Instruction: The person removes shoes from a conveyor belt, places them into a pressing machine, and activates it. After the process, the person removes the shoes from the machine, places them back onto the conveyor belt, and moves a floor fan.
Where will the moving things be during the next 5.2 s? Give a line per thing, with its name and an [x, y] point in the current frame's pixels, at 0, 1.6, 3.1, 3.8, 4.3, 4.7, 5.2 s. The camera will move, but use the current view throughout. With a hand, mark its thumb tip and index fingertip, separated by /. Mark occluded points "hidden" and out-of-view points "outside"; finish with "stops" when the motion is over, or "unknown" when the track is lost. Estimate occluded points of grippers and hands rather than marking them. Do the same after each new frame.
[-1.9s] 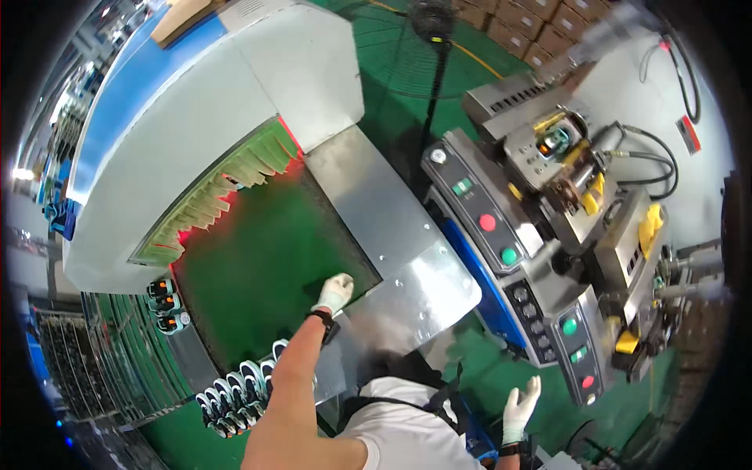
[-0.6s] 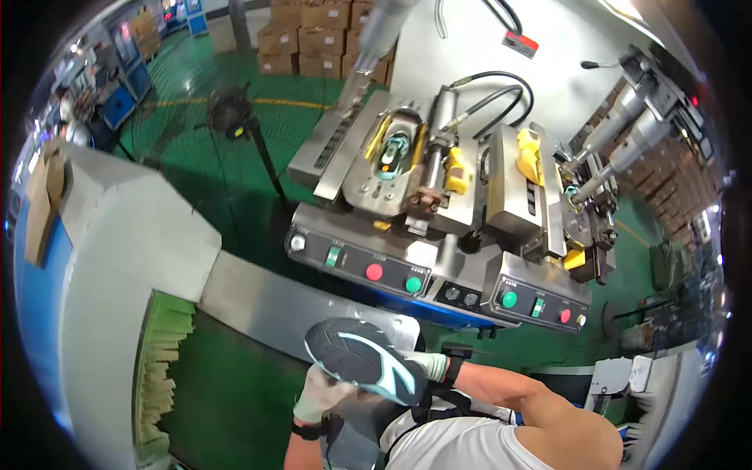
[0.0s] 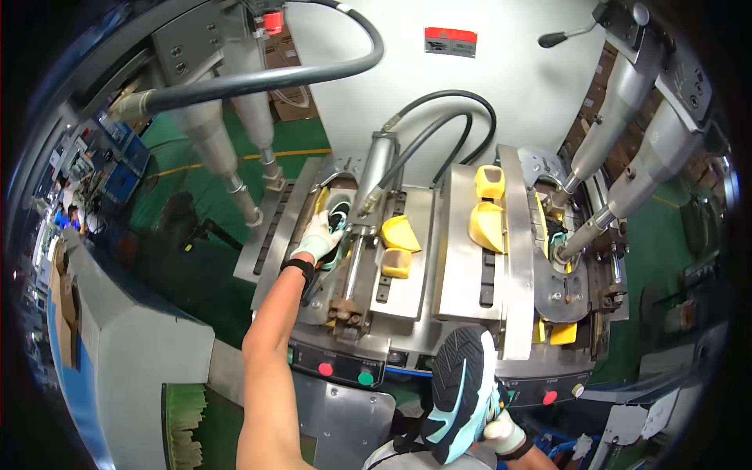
black and turquoise sneaker: [464, 394] [302, 268] hidden hidden hidden hidden hidden
black and turquoise sneaker: [335, 229] [328, 438] hidden [654, 442] [654, 442] [654, 442] hidden
left hand: [340, 233]/[326, 212] [345, 449]/[325, 443] outside [414, 461]/[407, 455] [519, 427]/[518, 421] [609, 379]/[609, 373] [614, 352]/[612, 352]
right hand: [482, 431]/[461, 395] [317, 325]/[321, 289] unknown

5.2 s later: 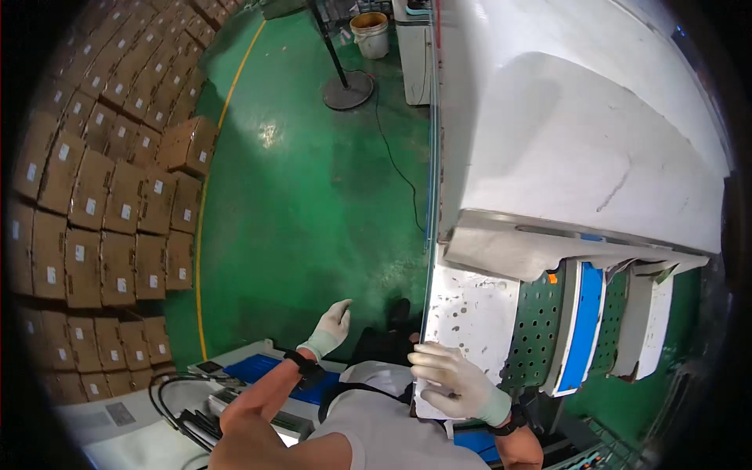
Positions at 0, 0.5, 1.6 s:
left hand: [347, 312]/[349, 301] [345, 265]/[347, 255] [268, 155]/[267, 154]
right hand: [427, 394]/[414, 368] [418, 388]/[412, 358] [332, 122]/[339, 130]

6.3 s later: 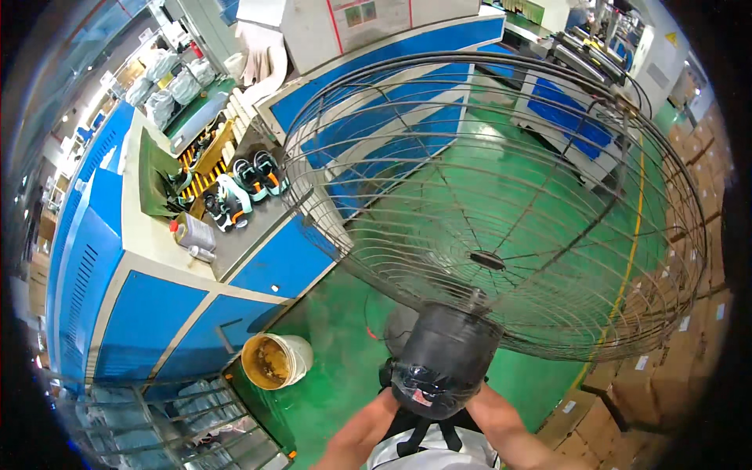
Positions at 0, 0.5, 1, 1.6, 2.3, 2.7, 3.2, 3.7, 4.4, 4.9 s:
black pedestal floor fan: [452, 329] [455, 325] [409, 348] stops
right hand: [445, 341]/[436, 338] [450, 341]/[440, 338] [552, 356]/[547, 356] [590, 269]/[588, 267] [581, 171]/[579, 175] [574, 153]/[573, 156] [568, 133]/[566, 138] [546, 121]/[544, 129] [499, 72]/[497, 77] [473, 38]/[472, 39]

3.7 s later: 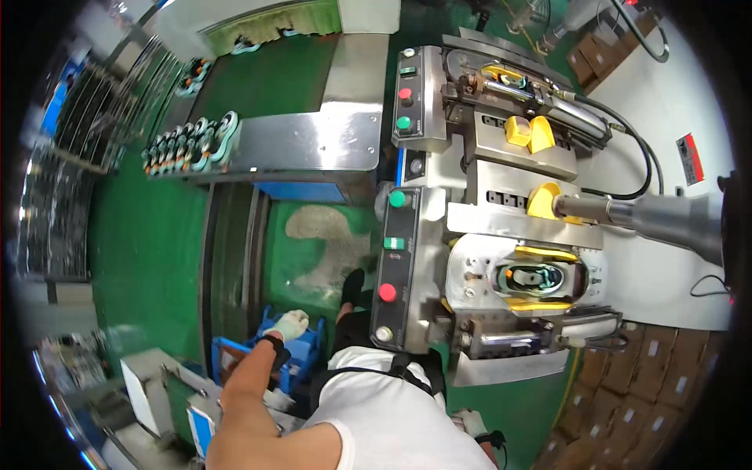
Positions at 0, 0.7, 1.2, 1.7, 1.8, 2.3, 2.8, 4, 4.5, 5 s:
black and turquoise sneaker: [244, 47] [244, 47] [244, 47] [244, 47] [244, 47] [244, 47] [225, 61] [365, 193] [331, 283] [515, 315]
black and turquoise sneaker: [529, 278] [529, 278] [529, 278] [529, 278] [529, 278] [529, 278] [529, 278] [529, 278] [545, 291] [441, 158]
left hand: [305, 318]/[305, 317] [295, 240]/[295, 237] [285, 187]/[287, 188] [297, 133]/[301, 136] [302, 120]/[307, 123] [302, 94]/[306, 93] [227, 61]/[224, 61] [473, 238]/[494, 254] [567, 297]/[568, 307] [477, 123]/[487, 139]
right hand: [457, 406]/[456, 406] [351, 352]/[353, 359] [258, 294]/[259, 299] [271, 275]/[273, 279] [290, 285]/[296, 289] [373, 185]/[374, 186] [376, 110]/[380, 116] [330, 203]/[348, 219] [296, 281]/[321, 281] [488, 328]/[485, 331]

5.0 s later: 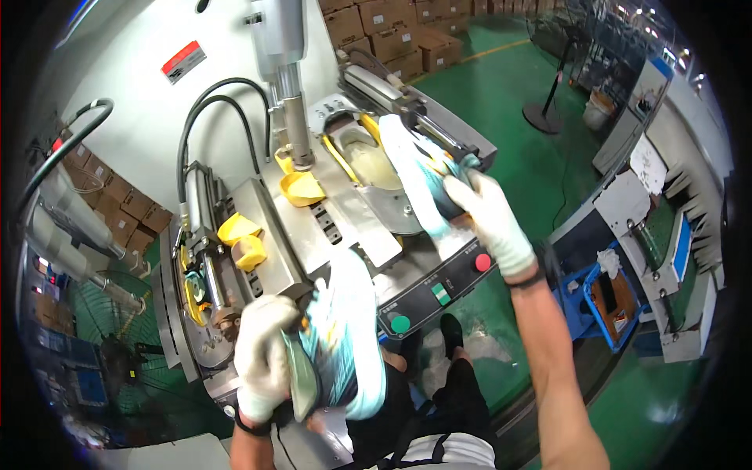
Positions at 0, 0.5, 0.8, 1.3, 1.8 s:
black and turquoise sneaker: [423, 170] [369, 158] [363, 154] stops
black and turquoise sneaker: [335, 341] [318, 449] [318, 440] [356, 425] [563, 369]
left hand: [281, 329]/[292, 310] [304, 453]/[302, 443] [311, 452]/[304, 442] [351, 441]/[352, 433] [565, 426]/[579, 421]
right hand: [450, 185]/[449, 187] [375, 161]/[388, 142] [368, 229]/[381, 192] [410, 445]/[420, 387] [535, 416]/[568, 400]

